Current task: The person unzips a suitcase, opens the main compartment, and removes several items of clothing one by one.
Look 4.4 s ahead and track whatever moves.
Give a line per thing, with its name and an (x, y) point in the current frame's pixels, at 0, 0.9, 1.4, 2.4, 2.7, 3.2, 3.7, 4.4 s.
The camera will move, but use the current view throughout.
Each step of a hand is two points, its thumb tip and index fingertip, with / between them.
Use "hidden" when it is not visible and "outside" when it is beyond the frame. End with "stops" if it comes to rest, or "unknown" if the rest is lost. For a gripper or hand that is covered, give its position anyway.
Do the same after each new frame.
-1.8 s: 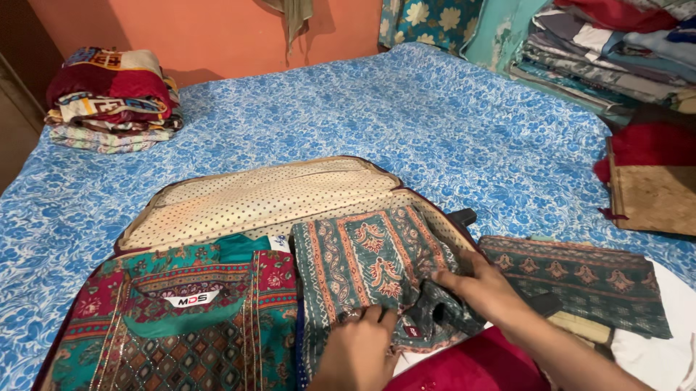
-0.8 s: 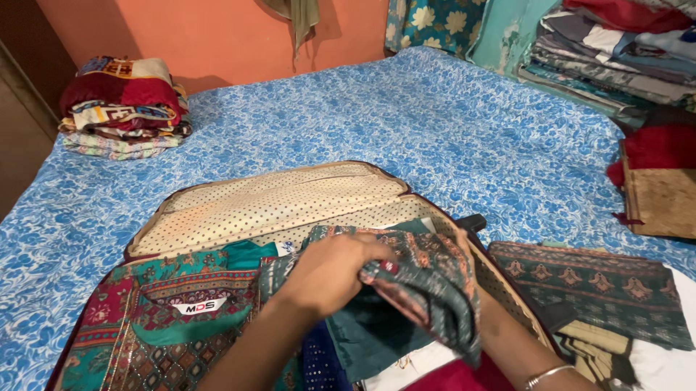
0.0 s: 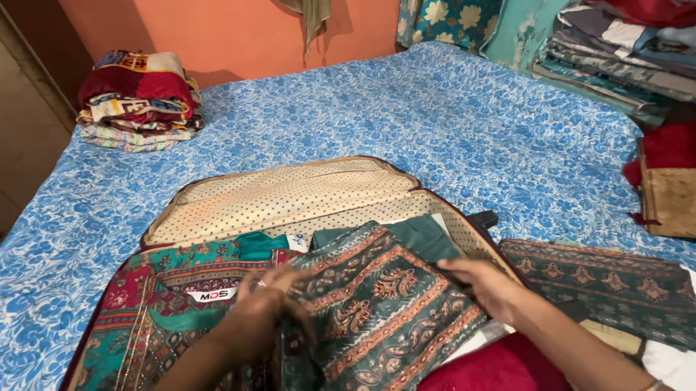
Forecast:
green and orange patterned kurta: (370, 306) (375, 306) (375, 306) (406, 274) (494, 269) (688, 281) outside outside
left hand: (280, 310)/(316, 323) (328, 339)/(308, 312) (314, 309)/(313, 305) (339, 254)/(315, 285) (426, 239)/(406, 253) (595, 227)/(577, 230) outside outside/(693, 360)
right hand: (438, 264)/(442, 265) (426, 290)/(439, 281) (431, 291)/(458, 267) (467, 269)/(464, 211) (567, 274)/(567, 214) outside outside outside

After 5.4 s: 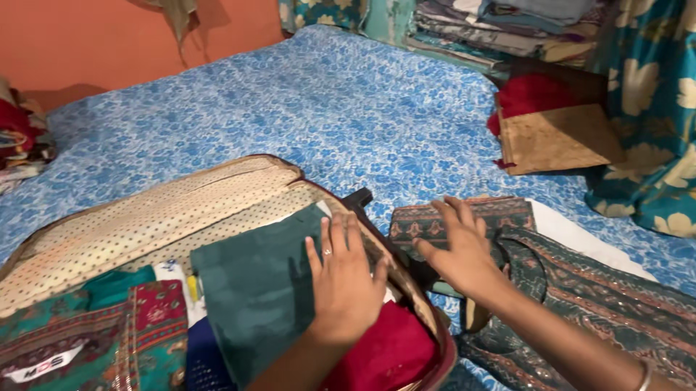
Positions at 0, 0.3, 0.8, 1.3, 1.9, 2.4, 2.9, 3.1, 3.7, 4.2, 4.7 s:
plain dark teal garment: (261, 293) (261, 293) (261, 293) (303, 280) (288, 276) (265, 246) (295, 226) (303, 239) (281, 303) (276, 310) (273, 316)
left hand: (384, 262)/(348, 212) (319, 275)/(290, 219) (219, 319)/(186, 295) (213, 293)/(202, 292) (221, 300)/(184, 275) (250, 298)/(209, 252) (186, 223)/(206, 197) (168, 221)/(192, 189) (162, 320)/(178, 292) (146, 336)/(167, 333) (198, 332)/(200, 326)
right hand: (421, 248)/(438, 203) (342, 244)/(363, 195) (296, 286)/(310, 238) (325, 281)/(339, 238) (282, 228)/(280, 233) (278, 203)/(265, 210) (317, 206)/(283, 229) (334, 216)/(294, 234) (329, 278)/(319, 252) (285, 274)/(302, 274) (271, 285)/(269, 291)

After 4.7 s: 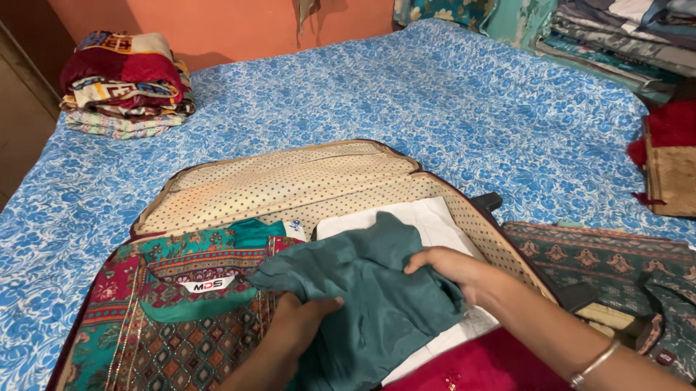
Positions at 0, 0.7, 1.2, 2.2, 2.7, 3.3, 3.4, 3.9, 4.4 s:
plain dark teal garment: (364, 299) (404, 267) (392, 277) (391, 272) (434, 257) (544, 248) (569, 247) outside outside
left hand: (338, 297)/(330, 292) (337, 247)/(375, 261) (339, 274)/(342, 272) (334, 253)/(316, 267) (381, 235)/(367, 241) (497, 212)/(469, 221) (526, 207)/(499, 210) (667, 227)/(629, 226) outside/(665, 246)
right hand: (407, 269)/(397, 274) (430, 210)/(417, 210) (433, 241)/(426, 239) (440, 227)/(444, 225) (499, 213)/(500, 215) (648, 212)/(636, 219) (682, 217)/(671, 228) outside outside

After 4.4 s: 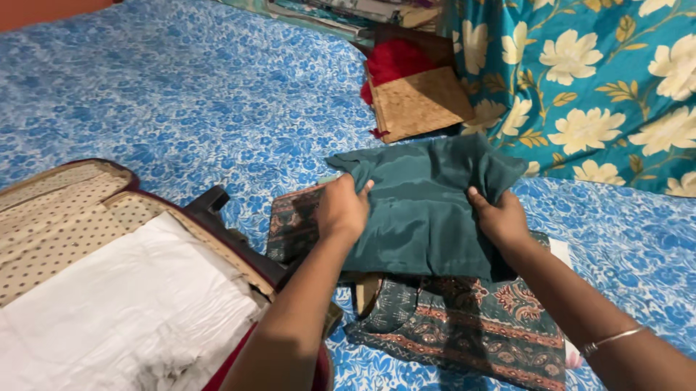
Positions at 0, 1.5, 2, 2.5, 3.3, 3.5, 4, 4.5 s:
plain dark teal garment: (426, 212) (413, 250) stops
white embroidered garment: (130, 315) (130, 315) (130, 315) (130, 315) (130, 315) (130, 315) (98, 336) (105, 310)
left hand: (372, 185)/(353, 194) (361, 212)/(349, 163) (245, 241)/(226, 191) (134, 332)/(99, 271) outside/(74, 374) outside outside (39, 383)/(39, 364)
right hand: (470, 191)/(481, 197) (367, 219)/(386, 178) (249, 244)/(247, 185) (131, 326)/(122, 266) (144, 369)/(162, 313) (150, 363)/(142, 331) (130, 368)/(120, 345) (123, 363)/(144, 369)

